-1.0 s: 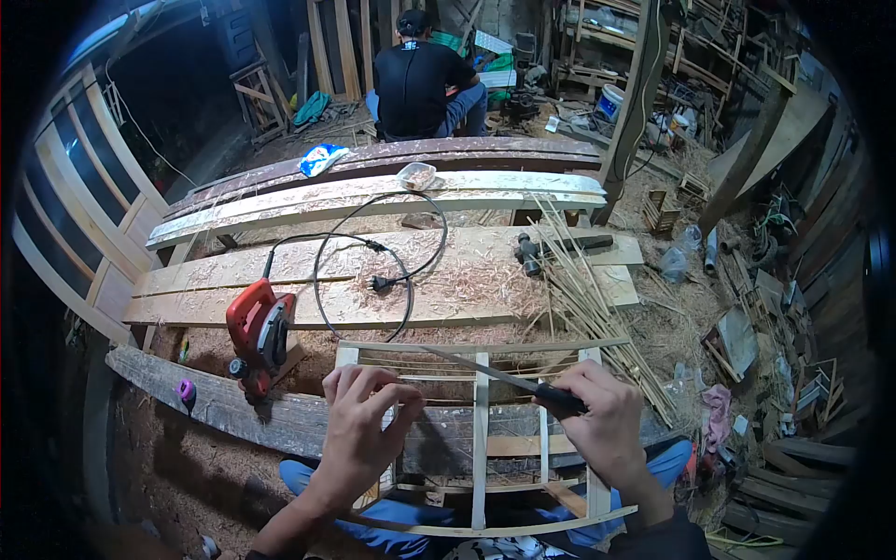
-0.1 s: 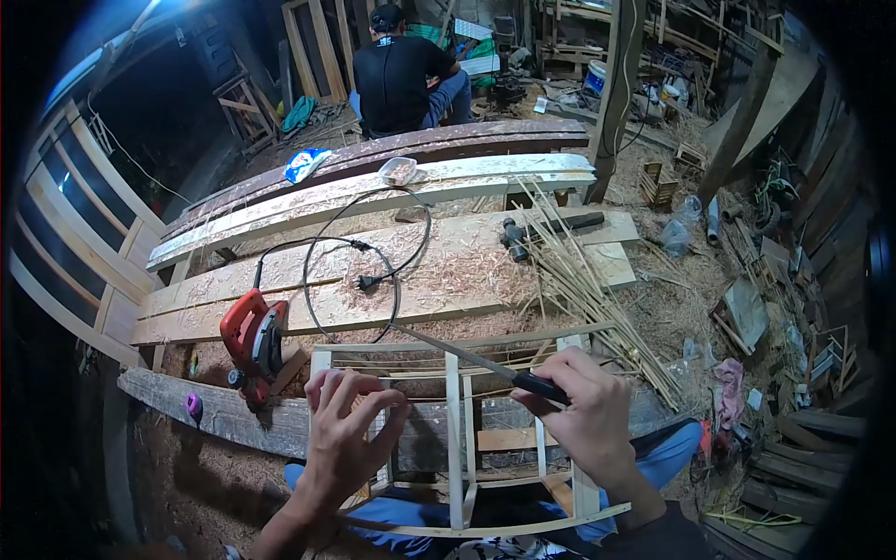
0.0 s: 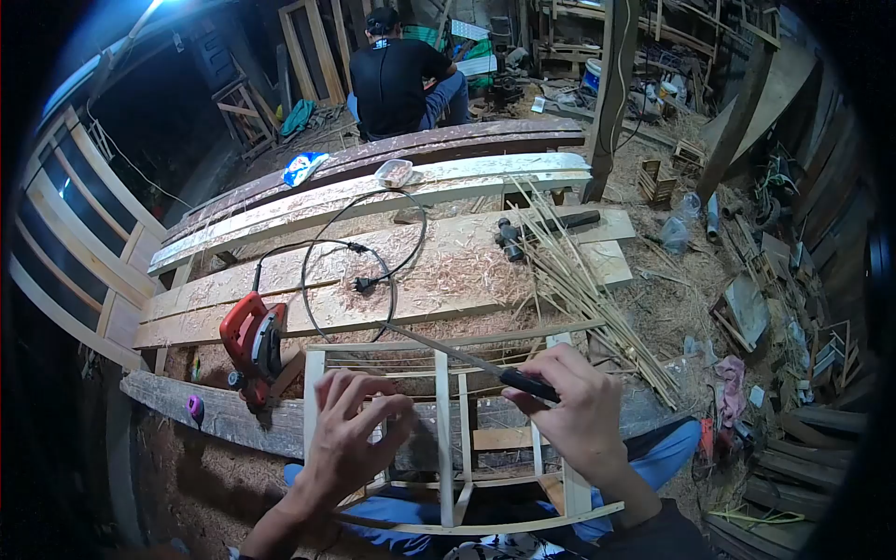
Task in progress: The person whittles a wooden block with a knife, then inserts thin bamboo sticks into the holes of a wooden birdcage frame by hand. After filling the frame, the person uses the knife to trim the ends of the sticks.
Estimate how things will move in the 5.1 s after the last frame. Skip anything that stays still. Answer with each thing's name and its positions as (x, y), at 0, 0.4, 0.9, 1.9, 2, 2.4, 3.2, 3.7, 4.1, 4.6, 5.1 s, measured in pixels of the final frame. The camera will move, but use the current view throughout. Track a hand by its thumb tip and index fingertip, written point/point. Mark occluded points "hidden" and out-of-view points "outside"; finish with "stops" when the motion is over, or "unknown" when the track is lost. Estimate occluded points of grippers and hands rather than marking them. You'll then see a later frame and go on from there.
wooden birdcage frame: (451, 431) (452, 427) (452, 435) (447, 436) (448, 434) (447, 422) (441, 419) (415, 300) (405, 234) (414, 222) (422, 218)
knife with black handle: (490, 370) (488, 351) (568, 326) (586, 321) (579, 321) (560, 349) (569, 387) (533, 291) (487, 251) (462, 240) (504, 266)
left hand: (404, 418)/(403, 401) (456, 407)/(451, 380) (491, 395)/(506, 378) (488, 403)/(506, 385) (486, 400)/(504, 382) (485, 438)/(492, 408) (458, 522)/(455, 493) (393, 404)/(391, 387) (366, 306)/(369, 290) (437, 325)/(383, 281) (433, 316)/(402, 277)
right hand: (509, 392)/(526, 375) (514, 377)/(526, 353) (563, 367)/(577, 349) (563, 371)/(573, 351) (564, 365)/(571, 346) (567, 377)/(577, 348) (559, 451)/(600, 369) (505, 363)/(540, 308) (462, 296)/(493, 268) (450, 278)/(473, 251) (505, 299)/(515, 280)

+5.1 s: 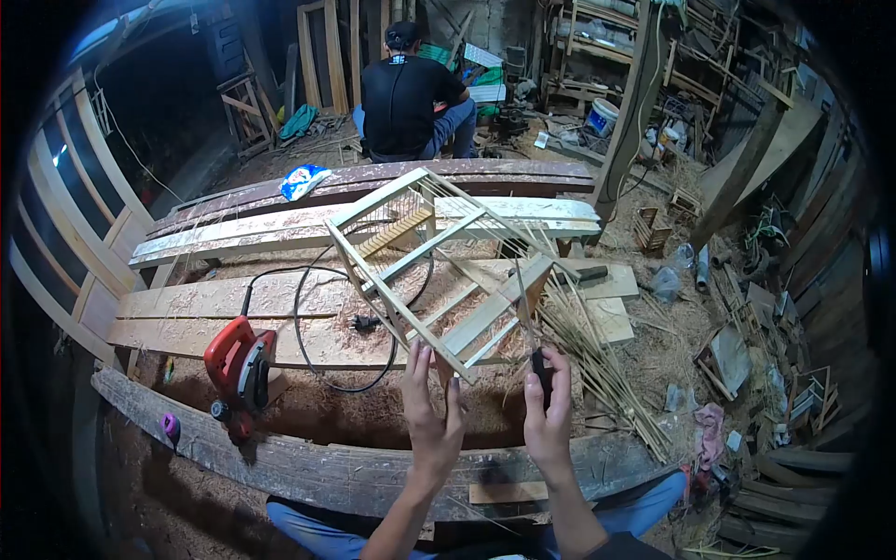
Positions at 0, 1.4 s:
wooden birdcage frame: (445, 272) (467, 302)
knife with black handle: (532, 336) (591, 379)
left hand: (453, 380)/(425, 340) (560, 430)/(551, 402)
right hand: (531, 371)/(539, 349) (572, 424)/(579, 398)

